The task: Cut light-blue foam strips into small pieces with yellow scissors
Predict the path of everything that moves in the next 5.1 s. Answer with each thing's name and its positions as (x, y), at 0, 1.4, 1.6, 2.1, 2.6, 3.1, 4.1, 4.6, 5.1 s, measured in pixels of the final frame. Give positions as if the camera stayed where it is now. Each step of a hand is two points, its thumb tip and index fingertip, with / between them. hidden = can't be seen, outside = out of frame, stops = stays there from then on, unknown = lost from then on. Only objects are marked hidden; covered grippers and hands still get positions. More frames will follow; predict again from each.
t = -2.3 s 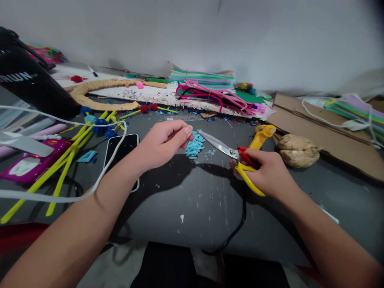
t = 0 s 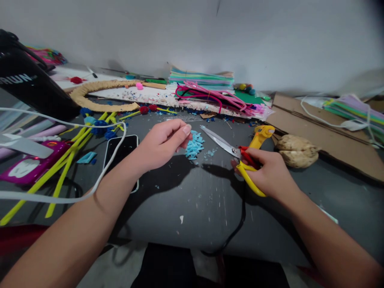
yellow and red handled scissors: (235, 152) (231, 155) (232, 154) (232, 154) (231, 156) (231, 155) (232, 155) (244, 146) (240, 146)
left hand: (192, 129)/(188, 143) (193, 131)/(188, 144) (193, 131)/(188, 145) (192, 131)/(186, 147) (192, 131)/(187, 147) (192, 130)/(186, 146) (193, 130)/(189, 146) (200, 137)/(197, 146) (179, 134)/(177, 136)

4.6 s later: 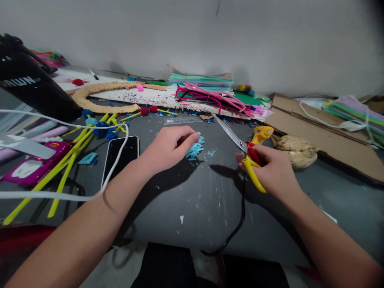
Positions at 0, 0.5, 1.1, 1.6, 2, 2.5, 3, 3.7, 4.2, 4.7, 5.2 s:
yellow and red handled scissors: (243, 146) (240, 147) (237, 146) (235, 147) (234, 149) (232, 151) (231, 151) (230, 153) stops
small light-blue foam strip: hidden (174, 140) (173, 140) (179, 130) (185, 130) (188, 130) (189, 128) (193, 128) stops
left hand: (200, 138)/(197, 147) (179, 136)/(178, 137) (173, 138)/(173, 135) (182, 132)/(179, 129) (189, 134)/(187, 130) (189, 132)/(187, 128) (189, 128)/(186, 130) (192, 128)/(189, 128) (194, 129)/(191, 129) (194, 130)/(191, 133) (194, 131)/(190, 132)
right hand: (239, 161)/(252, 165) (242, 162)/(249, 164) (242, 160)/(249, 163) (240, 161)/(245, 164) (237, 162)/(244, 165) (236, 163)/(243, 166) (233, 164)/(242, 167) (229, 166)/(237, 168) (229, 166)/(237, 169) stops

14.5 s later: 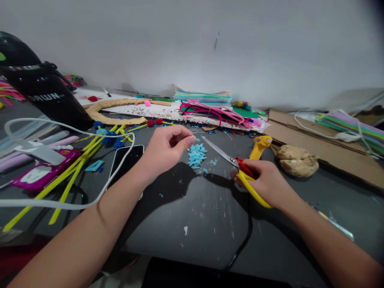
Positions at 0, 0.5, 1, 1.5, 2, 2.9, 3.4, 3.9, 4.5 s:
yellow and red handled scissors: (234, 162) (233, 163) (233, 163) (235, 161) (233, 164) (234, 161) (236, 163) (244, 153) (240, 155)
small light-blue foam strip: (197, 140) (198, 141) (198, 140) (198, 141) (198, 141) (200, 143) (233, 172) hidden hidden
clear plastic stencil ruler: hidden hidden hidden hidden hidden hidden (198, 132) (188, 130) (184, 133)
left hand: (196, 140)/(194, 144) (196, 140)/(194, 145) (196, 140)/(193, 143) (196, 140)/(194, 143) (196, 141)/(194, 143) (198, 142)/(196, 145) (228, 171)/(230, 175) (180, 125)/(178, 125) (171, 125)/(171, 122)
right hand: (234, 177)/(245, 180) (237, 177)/(243, 181) (234, 177)/(243, 181) (236, 176)/(244, 180) (235, 178)/(244, 182) (236, 175)/(245, 179) (243, 177)/(251, 181) (248, 166)/(258, 172) (245, 169)/(259, 174)

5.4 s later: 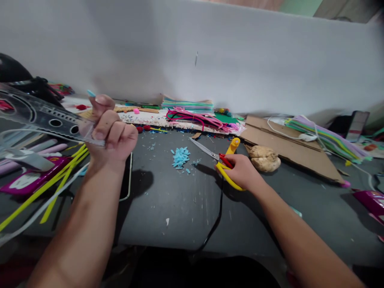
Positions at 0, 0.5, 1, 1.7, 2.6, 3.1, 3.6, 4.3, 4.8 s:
small light-blue foam strip: (91, 94) (180, 138) (183, 142) stops
left hand: (97, 101)/(98, 102) (180, 139)/(178, 141) (181, 141)/(179, 148) (180, 142)/(178, 147) stops

